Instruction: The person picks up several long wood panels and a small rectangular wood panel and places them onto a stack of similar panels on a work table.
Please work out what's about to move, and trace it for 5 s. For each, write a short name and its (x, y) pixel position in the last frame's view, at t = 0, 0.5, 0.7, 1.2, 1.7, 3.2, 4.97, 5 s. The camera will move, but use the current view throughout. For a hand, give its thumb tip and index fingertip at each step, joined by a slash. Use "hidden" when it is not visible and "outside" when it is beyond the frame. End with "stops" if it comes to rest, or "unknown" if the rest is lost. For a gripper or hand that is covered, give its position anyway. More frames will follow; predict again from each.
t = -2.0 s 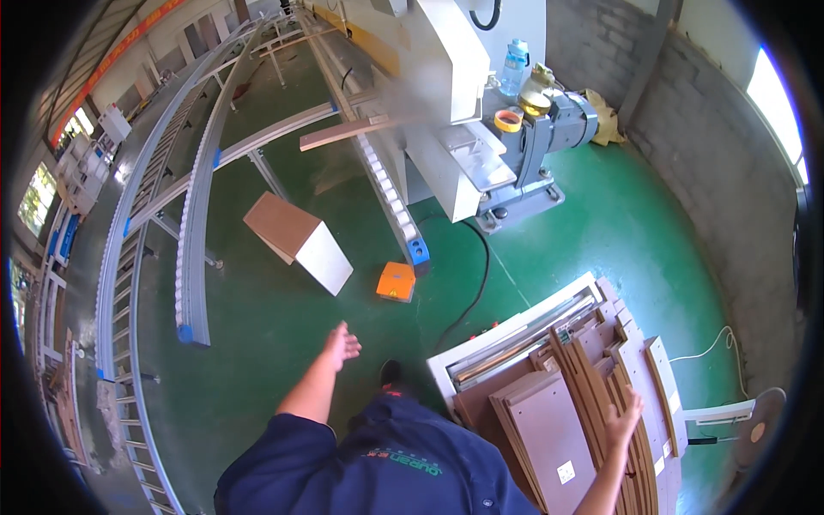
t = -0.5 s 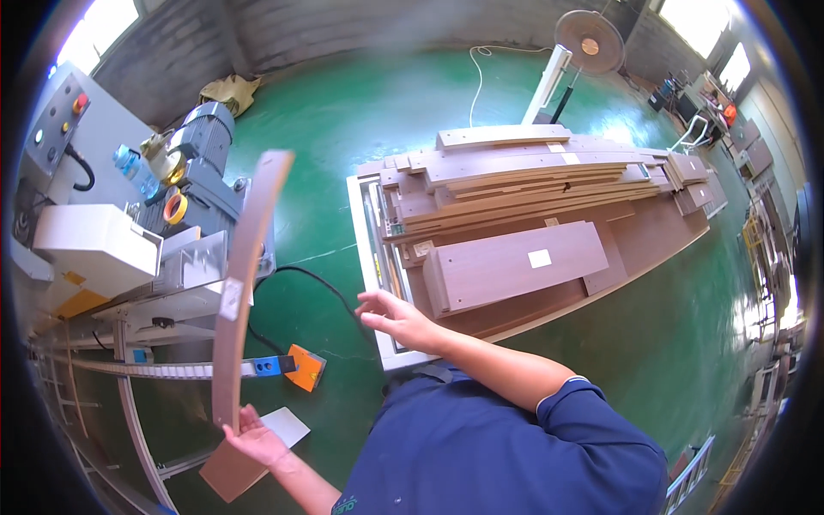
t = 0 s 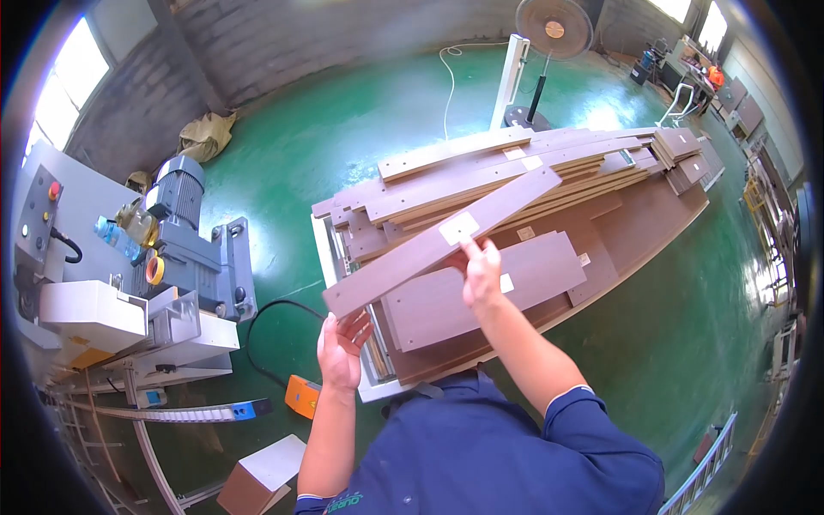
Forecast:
narrow brown wood panel with label: (451, 234) (463, 181) (460, 180) (460, 179) (456, 170) (426, 168) (466, 163) (466, 163)
long brown wood strip with label: hidden hidden hidden (128, 430) (128, 430) (128, 430) (354, 367) (365, 370)
left hand: (329, 317)/(346, 308) (333, 401)/(351, 395) (346, 419)/(363, 411) (349, 421)/(365, 413) (354, 428)/(369, 421) (324, 471)/(337, 462) (274, 384)/(286, 364) (290, 377)/(304, 356)
right hand: (465, 236)/(465, 235) (479, 175)/(476, 178) (478, 183)/(475, 189) (478, 176)/(475, 182) (475, 165)/(471, 168) (423, 166)/(419, 146) (391, 359)/(368, 338) (412, 352)/(390, 334)

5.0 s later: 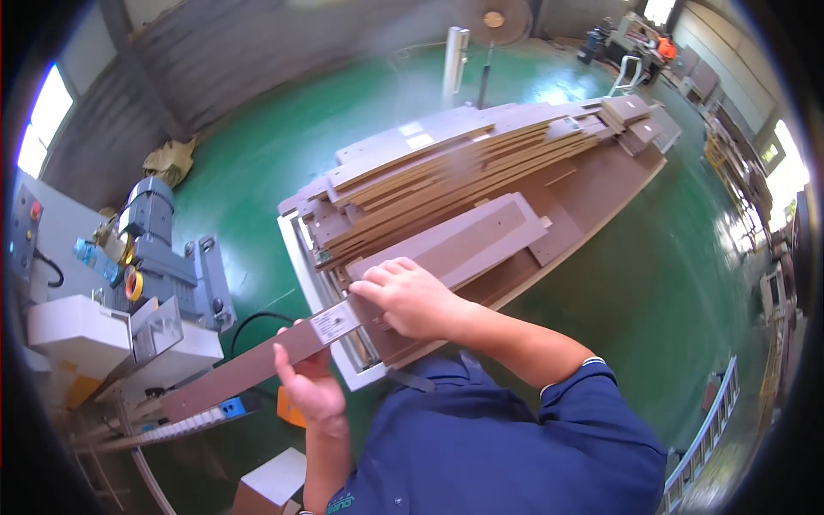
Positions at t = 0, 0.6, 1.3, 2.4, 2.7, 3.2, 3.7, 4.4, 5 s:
long brown wood strip with label: (342, 318) (462, 229) (488, 156) (471, 146) (470, 146) (471, 153) (464, 151) (440, 153) (440, 153)
left hand: (273, 349)/(285, 329) (352, 419)/(357, 419) (426, 411)/(428, 411) (433, 399)/(434, 400) (440, 392)/(440, 393) (455, 399)/(457, 400) (452, 395)/(454, 397) (463, 406)/(465, 406) (470, 435)/(474, 433)
right hand: (387, 306)/(364, 289) (502, 228)/(496, 206) (516, 159)/(509, 142) (499, 147)/(491, 130) (501, 145)/(490, 129) (502, 148)/(491, 134) (477, 159)/(462, 126) (381, 147)/(379, 130) (371, 220)/(354, 208)

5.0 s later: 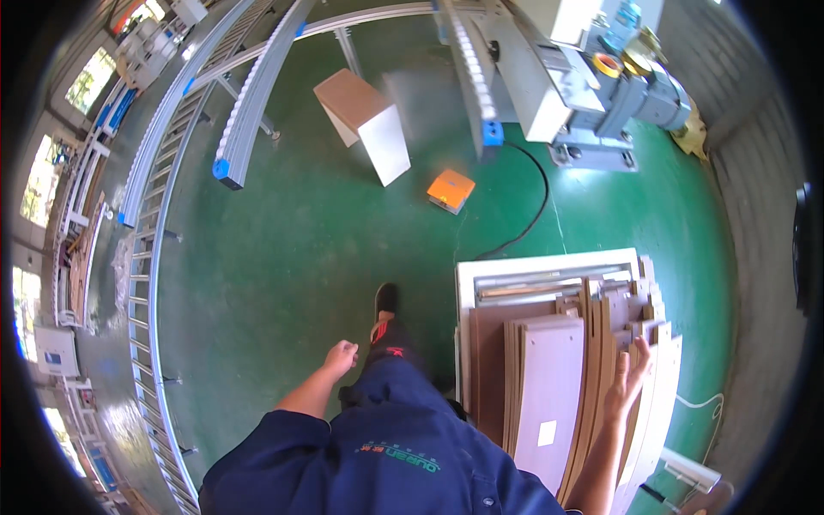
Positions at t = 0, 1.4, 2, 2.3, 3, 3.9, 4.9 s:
long brown wood strip with green sticker: hidden (386, 55) (355, 36) (311, 19) (279, 16) (335, 38) (417, 25)
narrow brown wood panel with label: hidden hidden hidden hidden outside (470, 10) (559, 134)
left hand: (358, 342)/(356, 345) (381, 129)/(390, 141) (381, 102)/(390, 106) (339, 102)/(355, 101) (325, 107)/(342, 104) (331, 85)/(338, 85) (355, 134)/(373, 111)
right hand: (626, 354)/(640, 338) (407, 102)/(408, 105) (437, 89)/(409, 91) (452, 83)/(421, 63) (461, 98)/(416, 130) (461, 28)/(458, 32) (449, 249)/(485, 245)

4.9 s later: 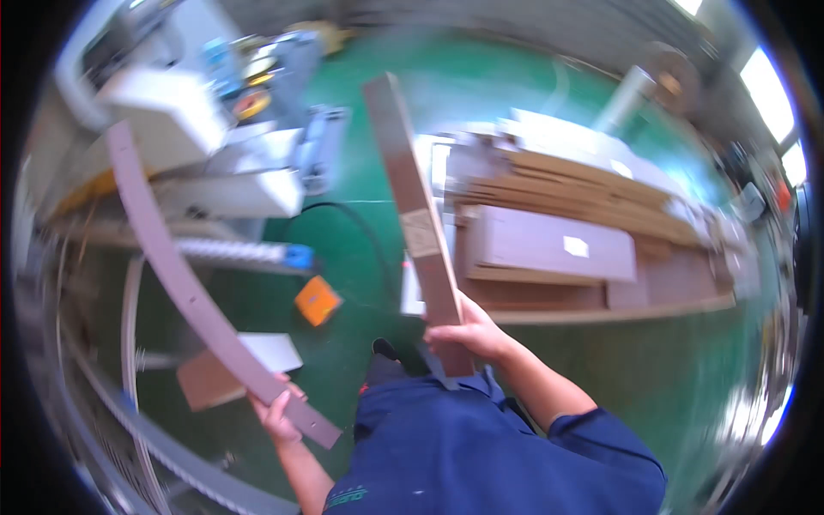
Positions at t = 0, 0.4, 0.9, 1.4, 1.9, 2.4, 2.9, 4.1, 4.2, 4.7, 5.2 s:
long brown wood strip with green sticker: (191, 299) (422, 161) (613, 124) (624, 174) stops
narrow brown wood panel with label: (417, 225) (617, 239) (685, 301) (712, 228) (602, 129) (568, 141) (590, 144) (561, 105) (561, 105) hidden hidden
narrow brown wood panel with label: hidden hidden hidden hidden hidden (150, 220) (150, 220) (235, 226) (259, 214) (508, 139) (579, 144)
left hand: (286, 395)/(261, 370) (392, 293)/(387, 262) (559, 158)/(551, 139) (584, 172)/(587, 157) (569, 208)/(570, 183) (435, 375)/(417, 377) (255, 356)/(270, 358) (170, 325)/(178, 319) (180, 310)/(191, 302) (395, 140)/(405, 141) (521, 104)/(525, 111)
right hand: (434, 333)/(430, 297) (573, 320)/(582, 292) (649, 318)/(655, 324) (692, 255)/(704, 251) (633, 159)/(627, 140) (612, 159)/(601, 143) (630, 148)/(620, 130) (441, 92)/(382, 85) (477, 95)/(411, 84) (614, 236)/(608, 257) (629, 321)/(621, 318)

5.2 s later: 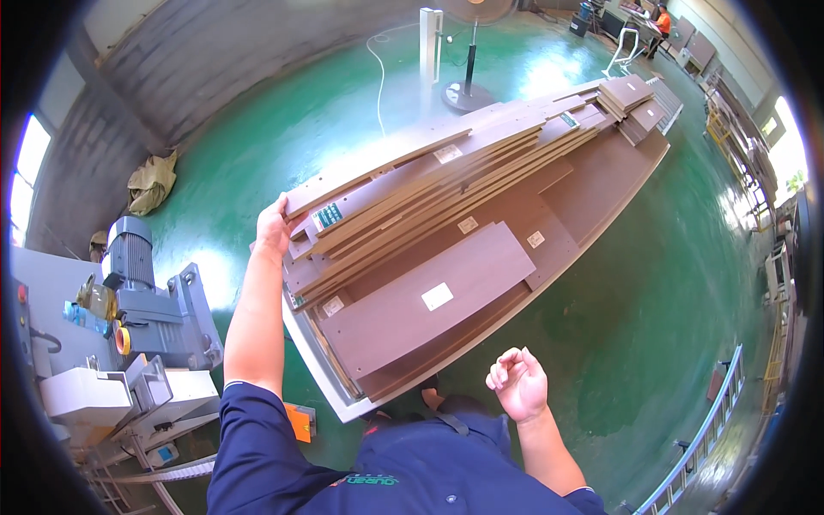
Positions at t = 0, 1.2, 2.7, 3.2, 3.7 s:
left hand: (280, 193)/(291, 193) (364, 182)/(351, 166) (356, 191)/(340, 173) (279, 491)/(286, 478) (182, 514)/(185, 506)
right hand: (527, 349)/(508, 361) (415, 176)/(434, 175) (426, 194)/(438, 181) (304, 348)/(296, 335) (263, 387)/(260, 378)

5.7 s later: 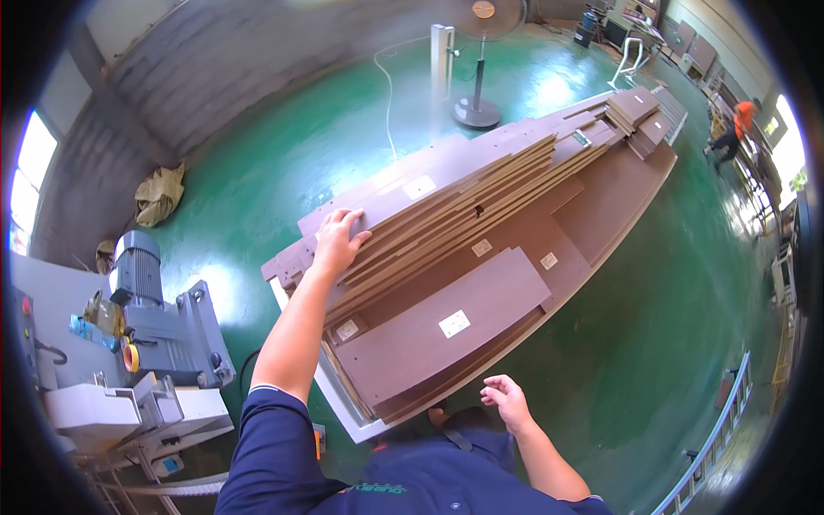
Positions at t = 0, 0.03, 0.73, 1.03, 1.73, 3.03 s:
long brown wood strip with green sticker: (418, 189) (420, 189) (417, 191) (410, 204) hidden hidden
small rectangular brown wood panel: hidden hidden hidden (136, 491) (136, 491) (177, 457)
left hand: (367, 234)/(358, 213) (369, 234)/(361, 214) (377, 242)/(365, 210) (408, 262)/(384, 225) (268, 452)/(227, 430) (191, 479)/(176, 475)
right hand: (486, 388)/(484, 383) (487, 389)/(486, 383) (484, 385)/(482, 379) (470, 375)/(465, 371) (212, 403)/(204, 418) (280, 450)/(277, 434)

